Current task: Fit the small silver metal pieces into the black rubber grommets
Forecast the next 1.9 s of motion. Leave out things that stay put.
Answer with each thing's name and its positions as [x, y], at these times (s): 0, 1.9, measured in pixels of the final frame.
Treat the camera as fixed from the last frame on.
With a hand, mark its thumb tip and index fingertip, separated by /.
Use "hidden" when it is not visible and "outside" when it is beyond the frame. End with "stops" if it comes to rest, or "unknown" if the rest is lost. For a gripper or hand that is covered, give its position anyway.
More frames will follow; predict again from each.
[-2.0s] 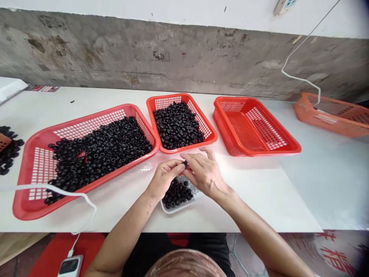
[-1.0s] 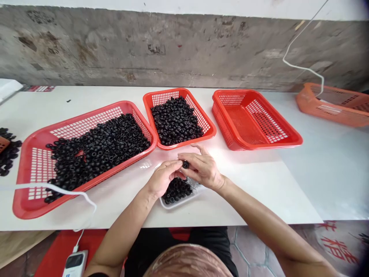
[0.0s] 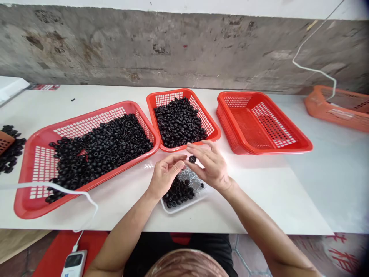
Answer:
left hand: [186, 161]/[188, 159] [194, 174]/[199, 172]

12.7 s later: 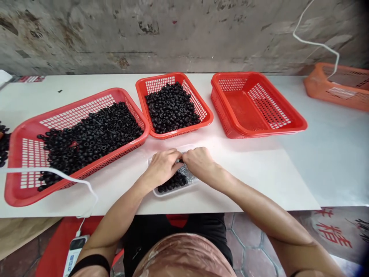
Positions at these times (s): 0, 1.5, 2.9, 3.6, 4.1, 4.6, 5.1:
black rubber grommet: [179, 160] [176, 151] [172, 151] [177, 149] stops
small silver metal piece: hidden [181, 149] [185, 157] [180, 148] [183, 145] hidden hidden
left hand: [180, 163]/[180, 163] [177, 154]/[179, 149] [175, 147]/[177, 148] [179, 152]/[177, 152] [177, 151]/[180, 145] [177, 152]/[177, 143] [178, 152]/[177, 144]
right hand: [187, 157]/[187, 160] [182, 148]/[186, 151] [188, 158]/[187, 159] [183, 150]/[174, 143] [185, 145]/[181, 145] [182, 149]/[176, 148] [182, 151]/[175, 149]

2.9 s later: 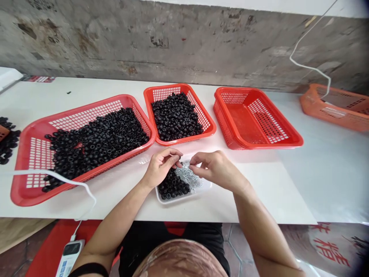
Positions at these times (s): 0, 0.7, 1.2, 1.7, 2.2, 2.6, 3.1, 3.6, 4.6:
black rubber grommet: [178, 159] [183, 158] [181, 158] [182, 158] [182, 159] [184, 161] [186, 165] [186, 165] hidden
small silver metal piece: [190, 165] [186, 156] [188, 154] hidden hidden hidden hidden hidden hidden
left hand: [181, 156]/[182, 157] [185, 160]/[182, 161] [183, 160]/[186, 154] [183, 160]/[183, 151] [184, 160]/[183, 152] [183, 161]/[183, 154] [187, 163]/[190, 162] [190, 167]/[189, 174] [192, 144]/[197, 152]
right hand: [192, 166]/[191, 168] [189, 159]/[181, 152] [190, 154]/[186, 153] [188, 158]/[182, 156] [188, 159]/[181, 157] [184, 164]/[182, 154] [182, 165]/[180, 156] [185, 169]/[181, 157] [184, 151]/[180, 137]

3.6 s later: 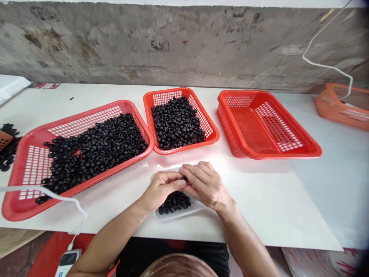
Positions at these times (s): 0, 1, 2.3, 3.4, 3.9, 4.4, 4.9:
black rubber grommet: [184, 179] hidden [199, 138] [192, 135] [188, 129] [167, 119] hidden
left hand: [188, 182]/[188, 189] [189, 160]/[195, 168] [208, 140]/[209, 139] [195, 132]/[194, 134] [189, 125]/[191, 125] [167, 112]/[168, 113] [187, 148]/[184, 154]
right hand: [183, 184]/[179, 170] [180, 167]/[176, 152] [194, 142]/[193, 130] [200, 135]/[193, 129] [195, 164]/[195, 170] [191, 176]/[190, 180] [196, 152]/[197, 152]

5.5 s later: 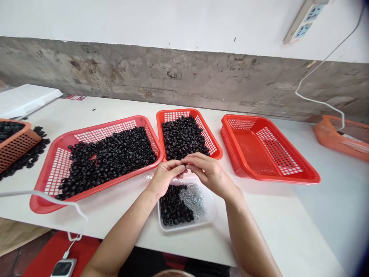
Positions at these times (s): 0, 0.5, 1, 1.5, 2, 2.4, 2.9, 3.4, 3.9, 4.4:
left hand: [188, 166]/[187, 169] [186, 166]/[186, 167] [187, 167]/[185, 155] [187, 168]/[185, 154] [185, 166]/[183, 155] [183, 165]/[180, 155] [181, 161]/[183, 162] [183, 163]/[185, 165] [184, 164]/[184, 169] [181, 165]/[184, 169]
right hand: [189, 166]/[178, 163] [189, 165]/[181, 164] [192, 162]/[183, 161] [191, 163]/[180, 162] [189, 164]/[179, 161] [185, 165]/[177, 161] [178, 166]/[174, 157] [180, 165]/[177, 156] [179, 169]/[175, 160] [179, 169]/[175, 160]

